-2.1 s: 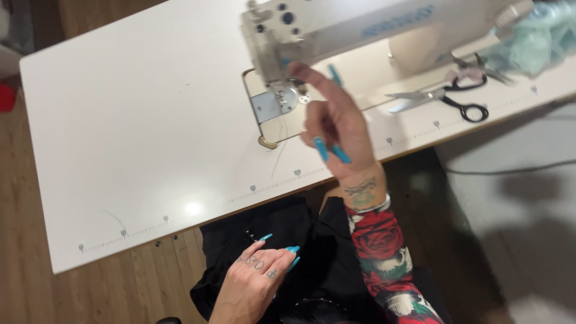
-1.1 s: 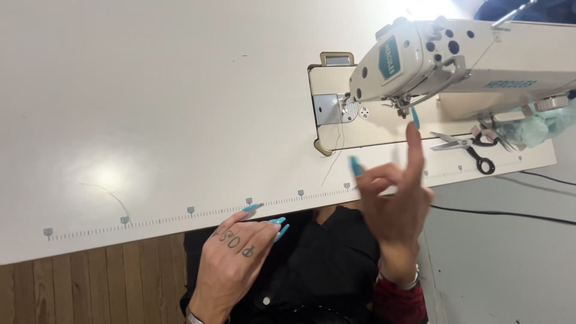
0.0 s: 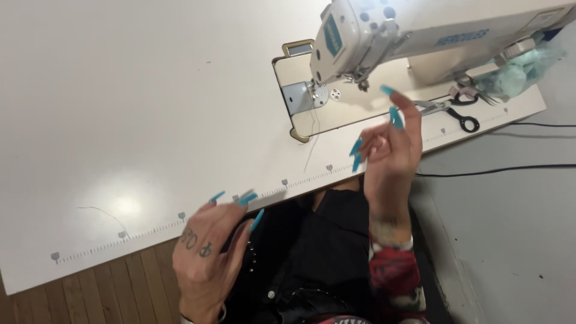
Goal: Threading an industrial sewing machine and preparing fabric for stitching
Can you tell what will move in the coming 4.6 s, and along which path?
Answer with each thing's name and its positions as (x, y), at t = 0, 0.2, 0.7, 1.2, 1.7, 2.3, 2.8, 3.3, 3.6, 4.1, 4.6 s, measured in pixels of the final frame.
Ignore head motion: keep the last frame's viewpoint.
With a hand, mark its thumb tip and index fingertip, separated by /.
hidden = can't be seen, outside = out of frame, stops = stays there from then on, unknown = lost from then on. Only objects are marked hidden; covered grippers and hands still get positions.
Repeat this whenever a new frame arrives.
thin dark sewing thread: (378, 81) (377, 78) (366, 74) (362, 74) (366, 74) (324, 109) (281, 106) (243, 60) (253, 65) (260, 71) (302, 100)
left hand: (251, 224)/(243, 212) (263, 222)/(262, 212) (271, 226)/(272, 210) (336, 109)/(327, 77) (344, 78)/(351, 65) (286, 147)/(273, 156) (248, 126)/(239, 130) (160, 37)/(159, 49) (189, 59)/(185, 69) (194, 63)/(187, 71) (238, 98)/(231, 103)
right hand: (381, 126)/(388, 97) (398, 107)/(374, 88) (410, 91)/(367, 80) (418, 74)/(363, 76) (421, 72)/(363, 79) (435, 85)/(388, 73) (303, 108)/(299, 99) (413, 68)/(379, 72) (394, 62)/(370, 75) (419, 86)/(385, 108) (419, 126)/(410, 135)

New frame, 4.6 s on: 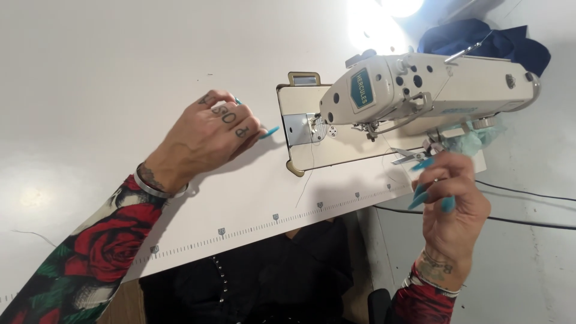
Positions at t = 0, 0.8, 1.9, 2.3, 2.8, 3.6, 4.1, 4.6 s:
thin dark sewing thread: (333, 144) (392, 174) (420, 227) (402, 208) (415, 209) (422, 218) (415, 205) (406, 189)
left hand: (262, 126)/(251, 128) (390, 189)/(400, 209) (376, 283)/(377, 276) (376, 234)/(373, 218) (374, 267)/(380, 262) (400, 276)/(385, 260) (396, 254)/(377, 241) (384, 236)/(375, 230)
right hand: (449, 197)/(428, 198) (422, 285)/(411, 285) (422, 313)/(397, 299) (433, 295)/(403, 292) (443, 272)/(409, 282) (435, 263)/(398, 275) (467, 319)/(380, 257) (406, 221)/(386, 224)

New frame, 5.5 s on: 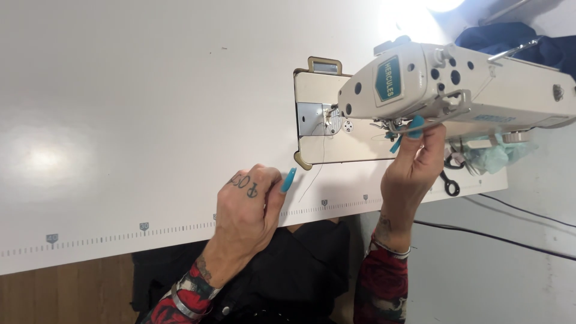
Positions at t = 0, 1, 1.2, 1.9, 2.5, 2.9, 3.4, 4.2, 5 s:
thin dark sewing thread: (400, 129) (389, 126) (391, 125) (375, 130) (378, 130) (377, 130) (377, 129) (372, 128) (381, 129)
left hand: (288, 181)/(283, 185) (280, 182)/(277, 185) (280, 182)/(276, 185) (277, 182)/(274, 186) (277, 182)/(273, 186) (276, 182)/(273, 186) (276, 183)/(272, 187) (277, 183)/(273, 187) (302, 170)/(290, 159)
right hand: (417, 125)/(402, 130) (417, 125)/(403, 128) (416, 127)/(404, 130) (415, 131)/(402, 135) (417, 132)/(405, 137) (416, 132)/(403, 138) (416, 132)/(401, 137) (408, 125)/(394, 129) (409, 134)/(404, 130)

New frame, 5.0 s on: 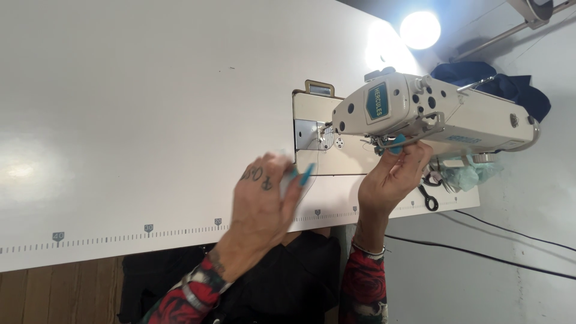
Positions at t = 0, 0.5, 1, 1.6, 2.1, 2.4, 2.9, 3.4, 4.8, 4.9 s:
thin dark sewing thread: (373, 144) (385, 144) (392, 147) (396, 149) (397, 150) (398, 151) (401, 151) (402, 152) (388, 148) (395, 151)
left hand: (308, 175)/(298, 165) (362, 142)/(357, 113) (379, 159)/(363, 112) (383, 150)/(378, 109) (378, 149)/(391, 119) (375, 150)/(380, 123) (382, 148)/(390, 113) (378, 156)/(381, 127) (375, 165)/(365, 117) (385, 160)/(364, 102)
right hand: (398, 148)/(393, 145) (401, 149)/(390, 148) (409, 151)/(393, 154) (411, 152)/(396, 153) (415, 154)/(401, 156) (418, 154)/(403, 159) (418, 154)/(404, 158) (420, 155)/(405, 160) (403, 152)/(387, 155) (409, 155)/(390, 155)

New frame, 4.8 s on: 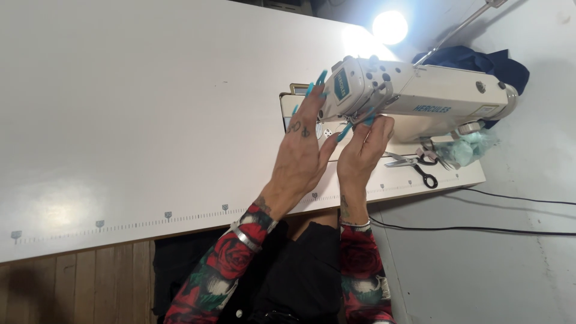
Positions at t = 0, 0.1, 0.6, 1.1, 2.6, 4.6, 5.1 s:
thin dark sewing thread: (358, 121) (362, 121) (366, 119) (363, 125) (366, 123) (345, 129) (345, 129)
curved metal tweezers: (438, 157) (438, 157) (438, 157) (438, 157) (438, 157) (451, 157) (375, 230)
left hand: (339, 129)/(321, 90) (346, 124)/(318, 78) (359, 116)/(325, 75) (355, 115)/(343, 67) (350, 115)/(345, 76) unknown
right hand: (370, 122)/(360, 129) (373, 122)/(361, 127) (388, 129)/(367, 129) (386, 133)/(363, 131) (394, 141)/(366, 127) (459, 165)/(455, 162) (410, 237)/(397, 225)

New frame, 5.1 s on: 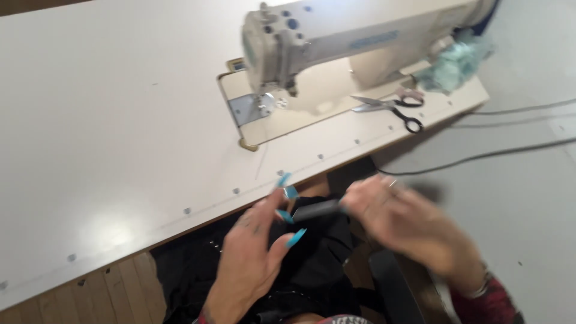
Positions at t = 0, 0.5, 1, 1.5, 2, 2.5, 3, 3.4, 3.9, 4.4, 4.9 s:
thin dark sewing thread: (282, 105) (282, 105) (282, 105) (283, 92) (283, 93) (223, 152) (205, 115) (220, 94) (239, 105) (253, 113) (264, 120)
curved metal tweezers: (320, 210) (253, 191) (261, 142) (258, 128) (264, 128) (172, 243) (273, 227) (345, 119) (354, 105) stops
left hand: (292, 236)/(280, 189) (229, 212)/(250, 232) (178, 196)/(182, 192) (182, 195)/(184, 193) (181, 194)/(185, 193) (142, 151)/(202, 164) (147, 132)/(168, 149) (131, 87)/(146, 100) unknown
right hand: (362, 207)/(348, 196) (245, 194)/(237, 186) (263, 120)/(248, 125) (261, 103)/(247, 110) (263, 102)/(249, 110) (154, 226)/(154, 246) (282, 228)/(269, 228) (334, 133)/(346, 115) (298, 152)/(306, 137) (301, 153)/(303, 138) (267, 140)/(253, 148)

